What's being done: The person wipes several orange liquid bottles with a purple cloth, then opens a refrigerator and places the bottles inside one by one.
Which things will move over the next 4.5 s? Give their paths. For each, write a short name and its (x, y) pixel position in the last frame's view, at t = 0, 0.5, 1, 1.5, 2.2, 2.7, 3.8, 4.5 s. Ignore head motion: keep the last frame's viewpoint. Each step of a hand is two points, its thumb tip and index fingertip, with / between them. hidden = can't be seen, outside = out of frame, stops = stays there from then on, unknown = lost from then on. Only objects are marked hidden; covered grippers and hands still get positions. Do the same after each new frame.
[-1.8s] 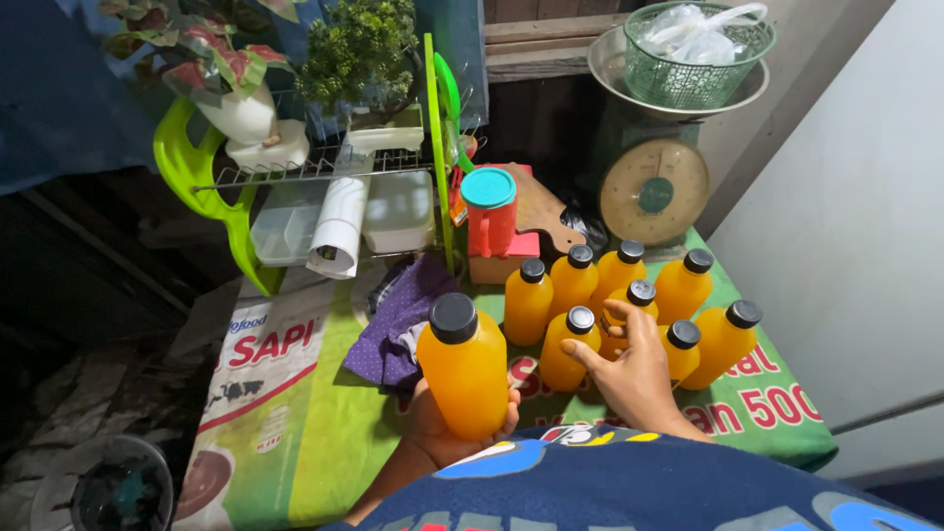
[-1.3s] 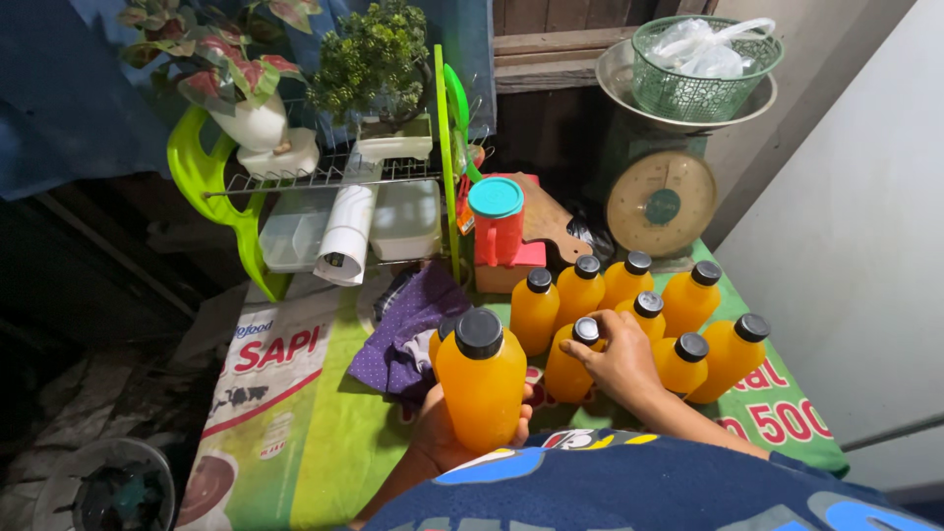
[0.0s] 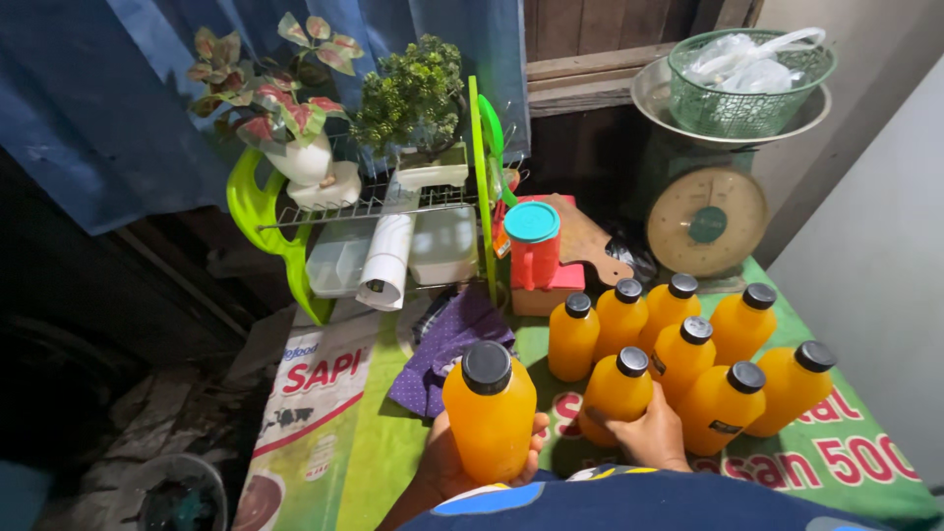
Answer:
orange juice bottle with black cap: (490, 419) (532, 407) (563, 416) (578, 417) (570, 409) (624, 416) (750, 417) (925, 314)
orange juice bottle with black cap: (615, 395) (647, 351) (648, 359) (665, 363) (663, 377) (821, 420) (804, 367) outside
orange juice bottle with black cap: (788, 388) (788, 388) (788, 388) (788, 388) (788, 388) (788, 388) (788, 388) (754, 386)
left hand: (484, 389)/(527, 404) (526, 386)/(568, 401) (547, 382)/(588, 401) (552, 390)/(597, 408) (563, 386)/(607, 410) (603, 397)/(648, 429) (690, 397)/(734, 412) (764, 310)/(814, 325)
right hand: (602, 411)/(636, 376) (616, 377)/(641, 329) (614, 398)/(647, 326) (627, 391)/(660, 326) (630, 398)/(666, 336) (777, 422)/(841, 373) (775, 377)/(810, 336) (916, 309)/(899, 261)

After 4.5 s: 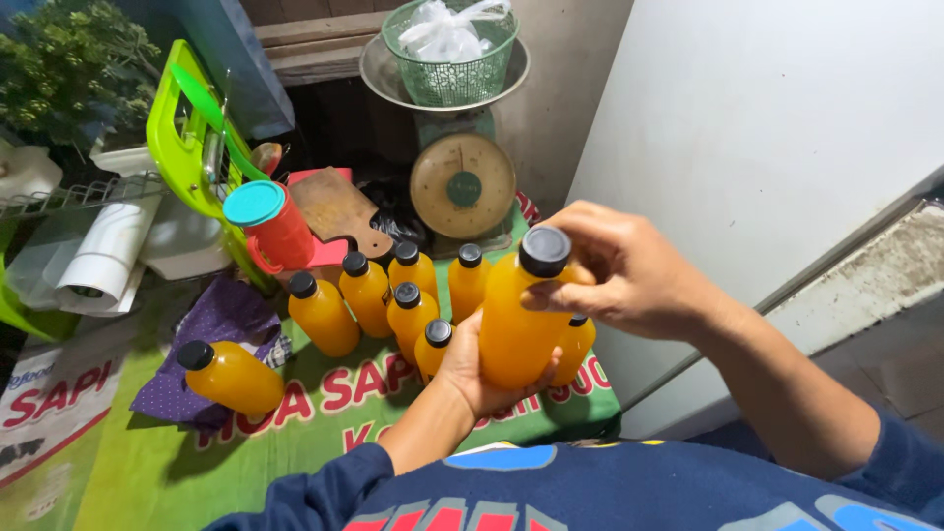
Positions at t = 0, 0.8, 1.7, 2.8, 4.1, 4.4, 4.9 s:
orange juice bottle with black cap: (525, 313) (533, 278) (525, 299) stops
orange juice bottle with black cap: (572, 348) (572, 348) (572, 348) (572, 348) (548, 366) (551, 362) hidden
orange juice bottle with black cap: (488, 360) (479, 370) (489, 378) hidden (497, 380) (497, 376) (493, 384)
orange juice bottle with black cap: (469, 283) (469, 283) (469, 283) (469, 283) (469, 283) (469, 283) (461, 302)
left hand: (497, 296)/(540, 306) (501, 343)/(491, 314) (503, 282)/(478, 217) (531, 292)/(505, 223) (508, 352)/(517, 340) (511, 341)/(517, 320) (458, 286)/(467, 264)
right hand: (536, 303)/(529, 255) (537, 254)/(547, 230) (546, 270)/(571, 190) (570, 278)/(595, 196) (562, 341)/(540, 316) (550, 335)/(537, 302) (507, 356)/(484, 329)

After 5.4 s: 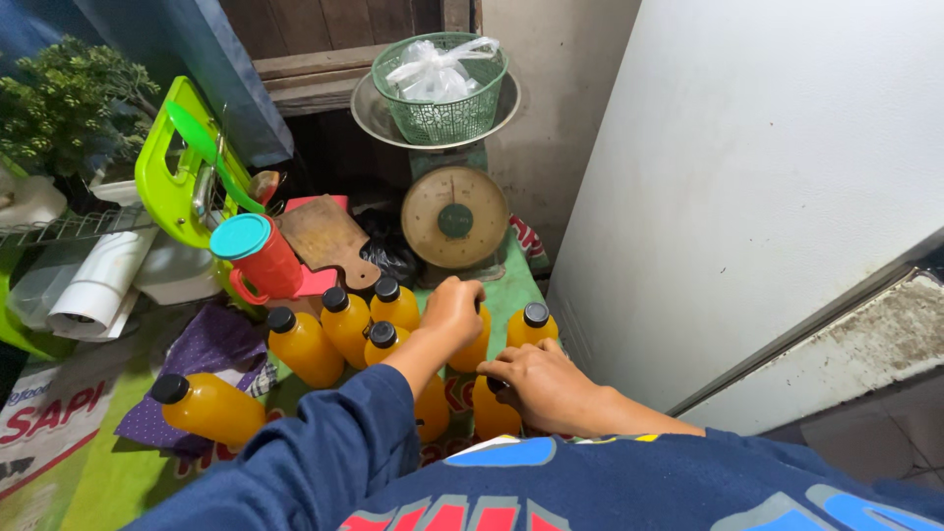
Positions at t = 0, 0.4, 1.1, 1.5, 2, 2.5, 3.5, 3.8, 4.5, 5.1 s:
orange juice bottle with black cap: (468, 333) (484, 342) (441, 346) stops
orange juice bottle with black cap: (386, 345) (386, 345) (370, 394) (326, 398) (318, 385) (338, 371) (243, 403) stops
orange juice bottle with black cap: (429, 409) (429, 409) (429, 409) (429, 409) (289, 457) (342, 429) (360, 433) stops
orange juice bottle with black cap: (394, 304) (394, 304) (394, 304) (394, 304) (394, 304) (394, 304) (394, 304) (394, 304) (345, 341) (299, 378)
orange juice bottle with black cap: (347, 324) (347, 324) (347, 324) (347, 324) (347, 324) (347, 324) (326, 337) (327, 346) (305, 431) (296, 464)
left hand: (470, 312)/(480, 299) (486, 326)/(495, 311) (403, 334)/(403, 310) (361, 354)/(366, 333) (379, 349)/(383, 322) (402, 327)/(417, 313) (318, 303)/(320, 289) (319, 318)/(327, 303) (327, 387)/(331, 380) (342, 417)/(373, 407)
right hand: (505, 401)/(480, 373) (508, 403)/(489, 372) (470, 399)/(449, 353) (402, 414)/(375, 366) (380, 410)/(364, 371) (405, 396)/(395, 366) (382, 345)/(376, 300) (369, 324)/(358, 283) (358, 325)/(341, 311) (354, 361)/(336, 342)

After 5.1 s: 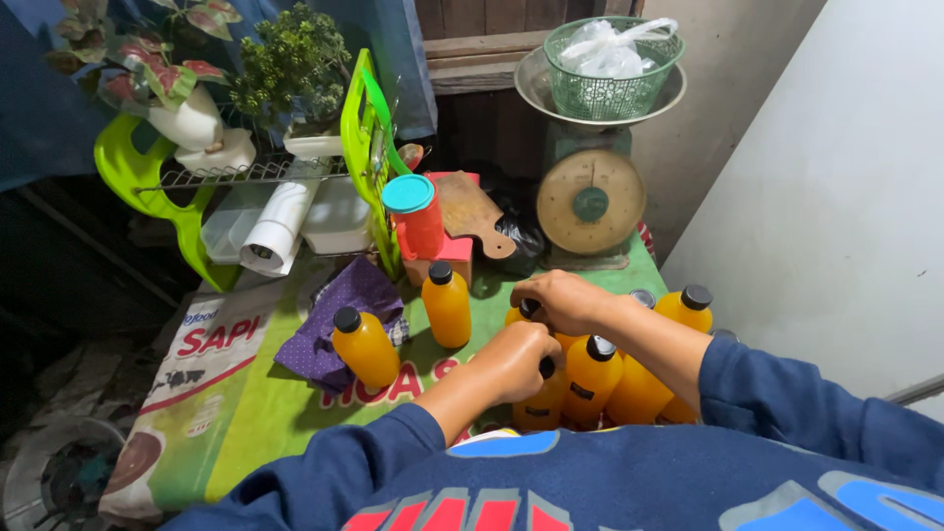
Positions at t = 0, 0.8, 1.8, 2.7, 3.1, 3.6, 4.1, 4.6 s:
orange juice bottle with black cap: (527, 320) (571, 337) stops
orange juice bottle with black cap: (538, 394) (596, 412) stops
orange juice bottle with black cap: (445, 305) (445, 305) (472, 327) (484, 326) (496, 331) stops
orange juice bottle with black cap: (364, 348) (364, 348) (399, 369) (484, 396) (494, 396) (528, 408) stops
left hand: (531, 369)/(560, 365) (464, 323)/(480, 297) (393, 337)/(395, 331) (482, 369)/(494, 362) (496, 366)/(496, 356) (632, 364)/(591, 285) (773, 405)/(744, 307) outside/(932, 359)
right hand: (536, 321)/(518, 301) (516, 305)/(495, 266) (471, 322)/(454, 290) (481, 328)/(466, 308) (498, 331)/(486, 285) (678, 380)/(702, 308) (796, 428)/(849, 362) outside

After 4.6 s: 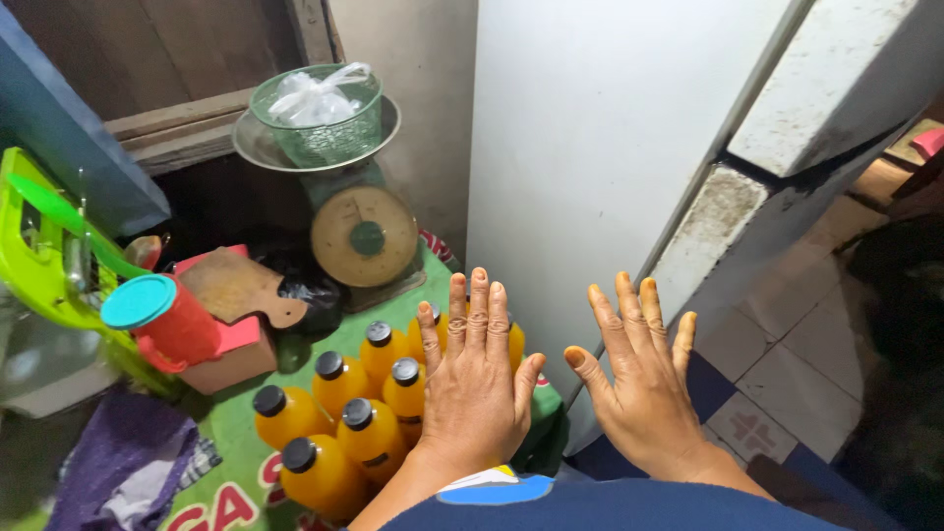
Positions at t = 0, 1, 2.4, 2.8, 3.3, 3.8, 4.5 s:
lower refrigerator door: (730, 280) (730, 280) (899, 226) (909, 226) (938, 210) outside (908, 233)
left hand: (539, 359)/(491, 286) (805, 327)/(747, 263) (800, 162)/(730, 184) (809, 163)/(738, 184) (890, 192)/(799, 201) (884, 194)/(799, 207) (824, 177)/(769, 183)
right hand: (571, 357)/(594, 291) (833, 298)/(848, 234) (806, 159)/(792, 177) (815, 162)/(801, 178) (858, 182)/(856, 197) (901, 168)/(875, 169) (816, 192)/(802, 191)

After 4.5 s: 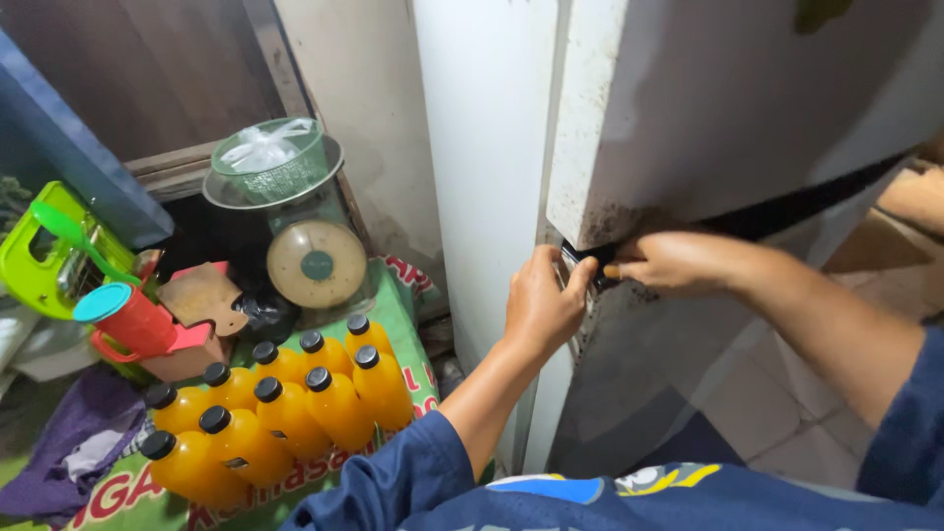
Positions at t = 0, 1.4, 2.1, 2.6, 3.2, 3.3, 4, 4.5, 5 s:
lower refrigerator door: (693, 332) (680, 316) (901, 394) outside outside outside outside outside outside
left hand: (592, 263)/(560, 261) (587, 274)/(560, 256) (864, 437)/(849, 418) outside/(921, 430) (829, 415)/(795, 389) (809, 410)/(769, 375) (821, 364)/(768, 311) (797, 339)/(744, 290) (819, 338)/(763, 288)
right hand: (613, 275)/(623, 270) (600, 267)/(620, 285) (885, 373)/outside outside outside outside outside outside (901, 310)/(910, 277)

